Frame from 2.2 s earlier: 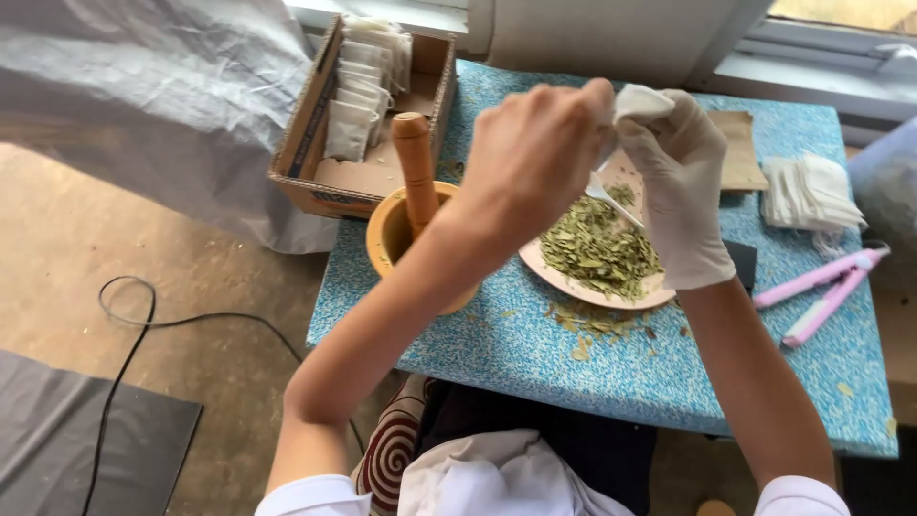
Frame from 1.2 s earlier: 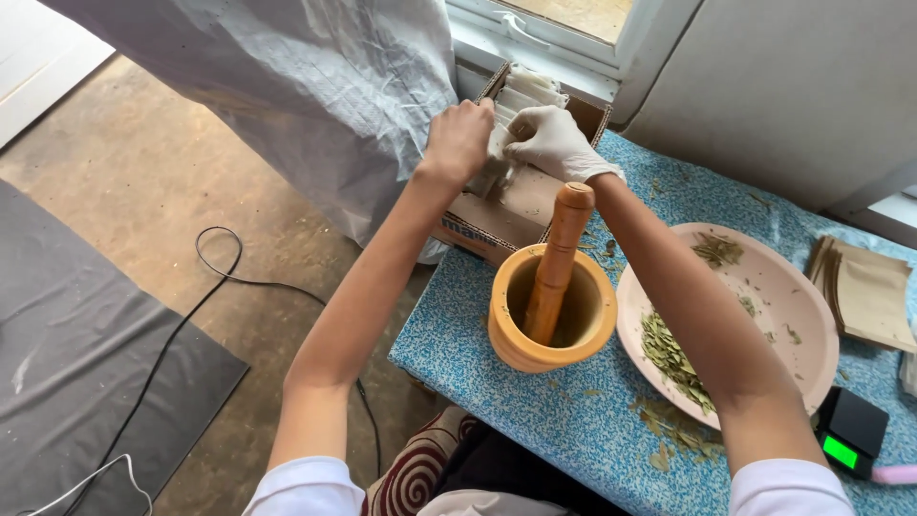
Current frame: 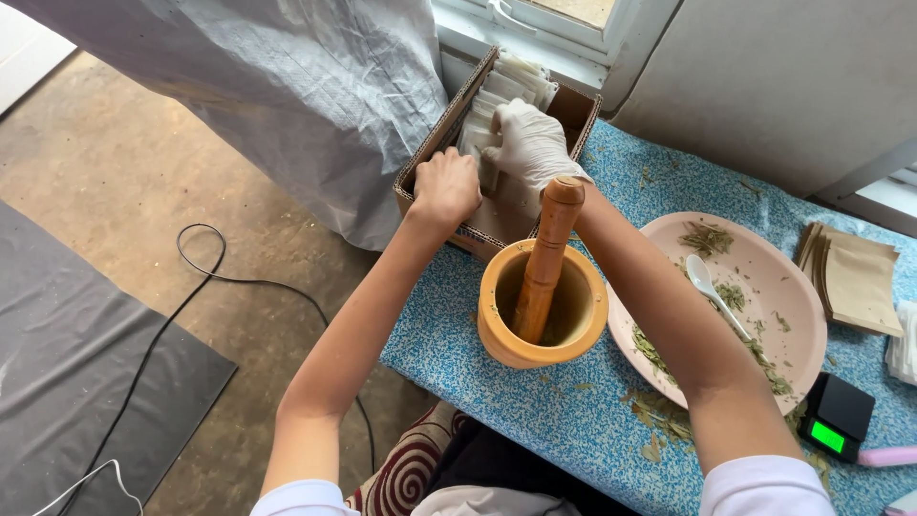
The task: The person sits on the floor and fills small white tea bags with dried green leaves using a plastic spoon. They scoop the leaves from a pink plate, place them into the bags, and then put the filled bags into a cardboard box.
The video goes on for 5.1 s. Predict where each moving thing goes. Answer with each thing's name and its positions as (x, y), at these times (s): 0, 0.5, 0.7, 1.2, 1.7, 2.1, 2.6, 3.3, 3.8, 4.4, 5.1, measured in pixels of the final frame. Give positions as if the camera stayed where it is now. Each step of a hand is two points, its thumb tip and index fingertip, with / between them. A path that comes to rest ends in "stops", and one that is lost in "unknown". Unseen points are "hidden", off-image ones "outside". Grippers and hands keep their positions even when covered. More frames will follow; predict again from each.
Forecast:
filled white tea bag: (484, 163) (484, 157) (485, 146) (485, 134) (492, 135) (489, 139) (485, 133) (486, 131) (485, 118) stops
left hand: (473, 181)/(464, 180) (487, 188)/(473, 175) (491, 186)/(475, 176) (487, 193)/(468, 169) (489, 177)/(467, 129) (474, 154)/(470, 159) (491, 161)/(475, 164) (485, 165)/(484, 158) (486, 182)/(481, 143) (492, 173)/(473, 157) (488, 165)/(477, 145)
right hand: (485, 149)/(498, 134) (487, 144)/(511, 139) (486, 135)/(525, 138) (479, 155)/(504, 170) (493, 148)/(512, 140) (505, 150)/(518, 137) (502, 143)/(509, 144) (500, 146)/(497, 151) (508, 146)/(503, 148) (514, 151)/(512, 157) (514, 146)/(493, 145)

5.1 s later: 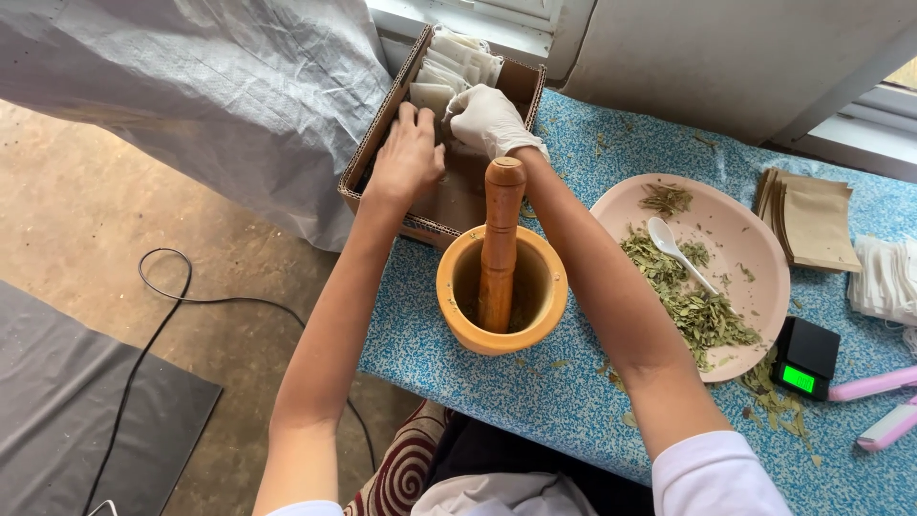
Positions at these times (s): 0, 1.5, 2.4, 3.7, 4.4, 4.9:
filled white tea bag: (431, 103) (428, 98) (430, 98) (424, 108) (425, 100) (458, 121)
left hand: (442, 148)/(427, 127) (446, 152)/(430, 113) (447, 147)/(430, 107) (420, 149)/(423, 151) (437, 131)/(429, 123) (463, 95)/(451, 115)
right hand: (464, 124)/(443, 126) (460, 108)/(440, 120) (459, 101)/(445, 106) (457, 119)/(436, 131) (452, 106)/(434, 114) (564, 161)/(549, 140)

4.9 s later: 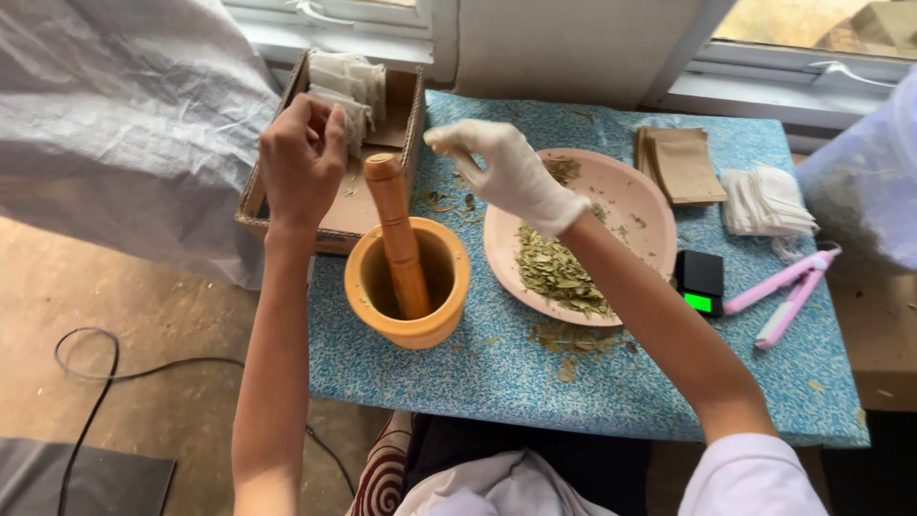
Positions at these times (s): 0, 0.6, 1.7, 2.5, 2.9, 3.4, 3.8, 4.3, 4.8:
white drawstring tea bag: hidden hidden (765, 192) (775, 194) (783, 188) (784, 194) (790, 197) (794, 189) (626, 242)
left hand: (339, 112)/(332, 132) (697, 288)/(664, 295) (726, 255)/(742, 232) (721, 253)/(742, 241) (717, 266)/(723, 259) (639, 322)/(650, 302) (634, 299)/(642, 287) (630, 286)/(632, 279) (616, 271)/(596, 210)
right hand: (447, 155)/(426, 139) (724, 192)/(722, 176) (759, 207)/(770, 209) (761, 205)/(778, 206) (774, 207)/(780, 204) (781, 207)/(775, 205) (813, 206)/(804, 202) (821, 195)/(812, 178) (640, 225)/(628, 221)

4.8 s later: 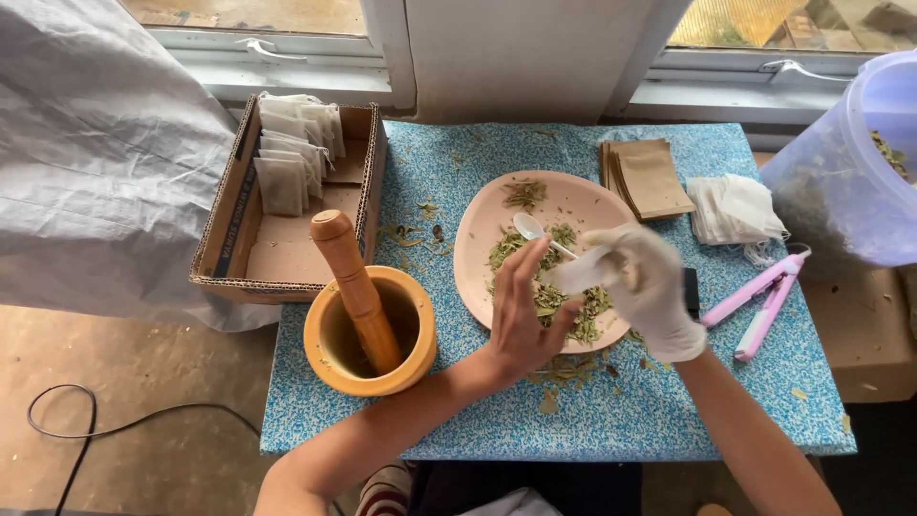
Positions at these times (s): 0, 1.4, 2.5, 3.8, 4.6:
white drawstring tea bag: (585, 271) (564, 263) (560, 266) (560, 275) (556, 262)
left hand: (575, 305)/(550, 243) (559, 271)/(556, 273) (554, 277)/(546, 278) (586, 289)/(559, 241) (566, 276)/(556, 243)
right hand: (597, 253)/(584, 250) (568, 259)/(572, 247) (572, 262)/(570, 248) (568, 272)/(576, 262) (580, 250)/(579, 246)

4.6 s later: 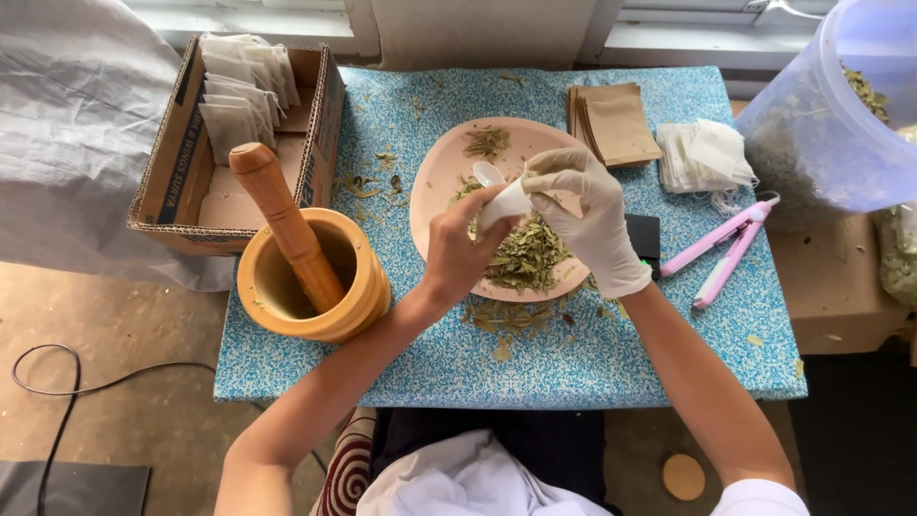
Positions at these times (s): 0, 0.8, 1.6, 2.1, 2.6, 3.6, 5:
white drawstring tea bag: (506, 205) (499, 208) (454, 192) (447, 188) (449, 190) (496, 214) (472, 193)
white plastic spoon: (490, 176) (490, 176) (516, 181) (556, 144) (571, 141) (552, 180) (576, 158)
left hand: (519, 221)/(508, 186) (528, 227)/(518, 186) (478, 189)/(462, 169) (468, 185)/(449, 161) (479, 187)/(456, 161) (497, 224)/(492, 188) (497, 197)/(475, 174)
right hand: (527, 190)/(525, 186) (523, 200)/(526, 200) (540, 194)/(545, 190) (583, 152)/(592, 135) (605, 139)/(620, 119) (587, 154)/(592, 145) (615, 140)/(618, 135)

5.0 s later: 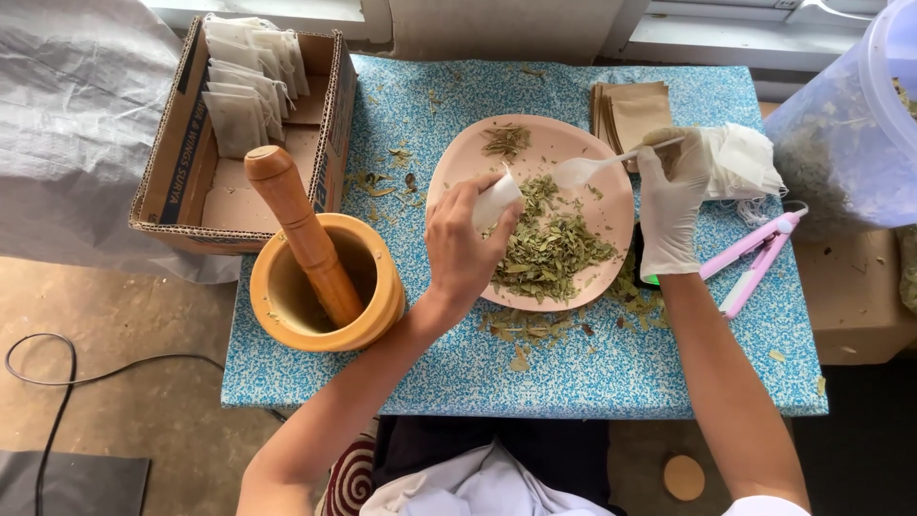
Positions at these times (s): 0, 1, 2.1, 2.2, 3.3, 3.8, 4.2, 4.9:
white drawstring tea bag: (496, 199) (497, 201) (501, 204) (503, 203) (512, 215) (529, 209) (530, 209) (523, 206)
white plastic spoon: (603, 163) (595, 159) (598, 162) (595, 165) (573, 185) (576, 185) (567, 199) (549, 211)
left hand: (522, 205)/(499, 179) (522, 204)/(501, 177) (528, 210)/(506, 177) (530, 212)/(508, 177) (512, 197)/(509, 179) (547, 226)/(531, 183) (535, 226)/(525, 187) (528, 219)/(521, 186)
right hand: (646, 146)/(650, 141) (643, 146)/(646, 137) (649, 147)/(656, 143) (644, 149)/(651, 145) (605, 168)/(608, 161) (608, 169)/(610, 163) (601, 187)/(595, 187) (573, 200)/(565, 206)

